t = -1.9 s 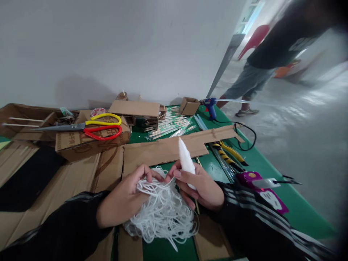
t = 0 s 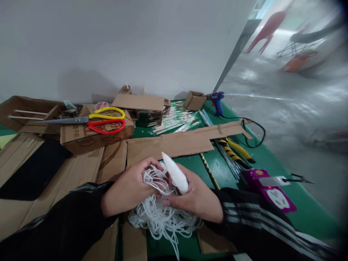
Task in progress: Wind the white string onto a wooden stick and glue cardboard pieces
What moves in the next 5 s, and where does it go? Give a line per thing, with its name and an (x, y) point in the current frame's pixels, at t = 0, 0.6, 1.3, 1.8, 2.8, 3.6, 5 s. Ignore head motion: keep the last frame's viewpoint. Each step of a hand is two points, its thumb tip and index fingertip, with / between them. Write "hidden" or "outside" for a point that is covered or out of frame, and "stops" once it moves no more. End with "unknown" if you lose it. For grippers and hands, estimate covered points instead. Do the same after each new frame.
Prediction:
wooden stick wound with white string: (177, 174) (188, 161) (193, 158) (195, 162) (192, 161) (168, 159) (168, 198)
tangled bundle of white string: (162, 205) (163, 201) (163, 198) (162, 193) (164, 204) (164, 219) (149, 218)
left hand: (167, 188)/(162, 173) (161, 176)/(160, 168) (154, 166)/(154, 164) (148, 158)/(152, 156) (167, 183)/(166, 186) (165, 188)/(174, 188) (151, 176)/(153, 185)
right hand: (161, 202)/(165, 179) (171, 176)/(177, 172) (176, 168)/(181, 166) (178, 175)/(182, 173) (177, 174)/(178, 173) (160, 173)/(164, 179) (171, 228)/(179, 223)

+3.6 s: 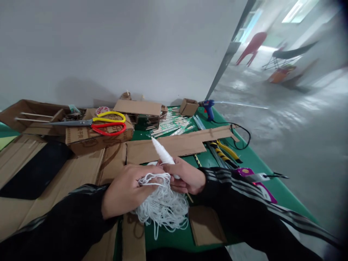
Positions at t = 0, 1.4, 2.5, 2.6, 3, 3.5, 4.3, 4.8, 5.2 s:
wooden stick wound with white string: (165, 156) (165, 190) (162, 187) (158, 188) (159, 193) (145, 176) (133, 152) (157, 150) (158, 143)
tangled bundle of white string: (162, 202) (151, 201) (163, 207) (162, 208) (161, 207) (163, 194) (167, 192) stops
left hand: (162, 180)/(171, 181) (151, 169)/(152, 177) (163, 196)/(170, 181) (165, 201)/(173, 187) (166, 202)/(171, 191) (154, 180)/(158, 169) (123, 156)/(122, 140) (156, 156)/(168, 159) (160, 168)/(153, 197)
right hand: (159, 168)/(162, 173) (168, 215)/(175, 212) (163, 219)/(160, 203) (158, 220)/(158, 205) (172, 233)/(145, 199) (171, 165)/(163, 167) (221, 159)/(207, 143) (191, 158)/(185, 156) (190, 155)/(180, 149)

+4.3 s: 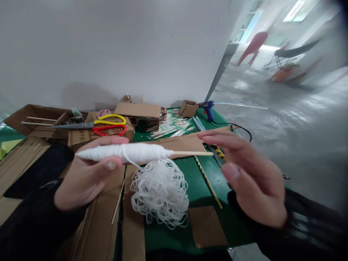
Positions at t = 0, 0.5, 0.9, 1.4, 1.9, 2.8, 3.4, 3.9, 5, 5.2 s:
wooden stick wound with white string: (130, 153) (155, 151) (157, 145) (163, 139) (149, 155) (146, 160) (146, 163) (145, 161) (175, 145) (174, 144)
left hand: (121, 157)/(120, 141) (152, 157)/(165, 160) (157, 169)/(151, 197) (153, 168)/(145, 197) (157, 161)/(152, 186) (154, 164)/(159, 154) (158, 165)/(162, 157) (161, 167)/(160, 156) (157, 179)/(159, 159) (163, 180)/(164, 168)
right hand: (214, 159)/(201, 143) (188, 158)/(182, 156) (188, 156)/(178, 150) (189, 152)/(188, 152) (185, 159)/(182, 174) (181, 163)/(180, 169) (181, 164)/(179, 171) (179, 167)/(178, 174) (165, 163)/(162, 163) (167, 163)/(166, 167)

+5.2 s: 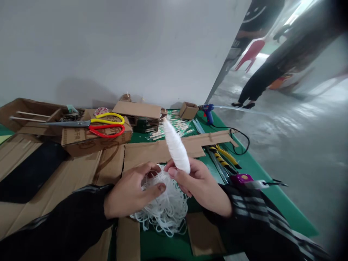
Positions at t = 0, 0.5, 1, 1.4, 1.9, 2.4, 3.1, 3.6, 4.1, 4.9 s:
wooden stick wound with white string: (177, 148) (173, 156) (171, 156) (172, 157) (175, 154) (200, 147) (166, 164) (172, 162) (183, 153) (174, 157)
left hand: (163, 185)/(163, 173) (162, 175)/(162, 182) (159, 170)/(155, 175) (156, 167)/(155, 173) (160, 173)/(157, 175) (162, 173)/(160, 173) (159, 168)/(159, 173) (167, 185)/(165, 172) (164, 190)/(165, 181) (160, 172)/(157, 178)
right hand: (169, 168)/(166, 172) (161, 177)/(166, 172) (165, 176)/(170, 179) (167, 176)/(171, 178) (167, 175)/(170, 174) (184, 175)/(174, 176) (166, 196)/(164, 182) (163, 185)/(168, 185) (172, 177)/(173, 175) (164, 181)/(169, 181)

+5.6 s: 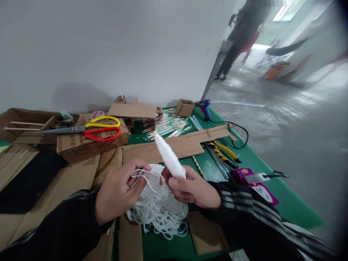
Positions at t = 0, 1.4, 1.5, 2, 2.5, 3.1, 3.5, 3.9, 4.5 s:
wooden stick wound with white string: (171, 159) (185, 168) (183, 174) (191, 164) (202, 154) (177, 170) (183, 161) (186, 154) (182, 162)
left hand: (145, 175)/(147, 171) (151, 185)/(151, 186) (152, 185)/(152, 186) (156, 208)/(162, 192) (158, 198)/(157, 200) (156, 179)/(155, 189) (154, 184)/(157, 189) (154, 206)/(161, 196) (152, 190)/(154, 193)
right hand: (167, 181)/(166, 182) (182, 186)/(187, 194) (181, 190)/(197, 203) (183, 186)/(194, 199) (193, 173)/(201, 194) (170, 185)/(178, 195) (174, 178)/(176, 185) (177, 171)/(175, 182) (171, 186)/(165, 184)

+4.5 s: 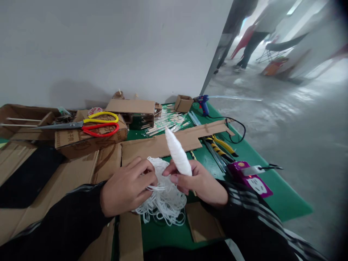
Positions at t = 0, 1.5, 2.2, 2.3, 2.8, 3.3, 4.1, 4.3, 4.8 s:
wooden stick wound with white string: (179, 155) (175, 158) (189, 151) (193, 148) (214, 137) (190, 142) (201, 136) (206, 130) (177, 142)
tangled bundle of white string: (162, 194) (162, 194) (162, 193) (162, 193) (158, 193) (161, 202) (162, 206) (161, 204) (161, 210)
left hand: (151, 183)/(153, 185) (148, 182)/(145, 188) (144, 184)/(157, 177) (144, 183)/(157, 178) (141, 187)/(136, 188) (159, 169)/(161, 173) (171, 166)/(174, 165) (156, 171)/(158, 182) (189, 187)/(188, 158)
right hand: (169, 177)/(163, 176) (164, 176)/(167, 180) (172, 168)/(173, 172) (176, 166)/(175, 170) (191, 157)/(188, 160) (177, 160)/(171, 162) (185, 153)/(174, 149) (190, 145)/(182, 146) (171, 162)/(169, 158)

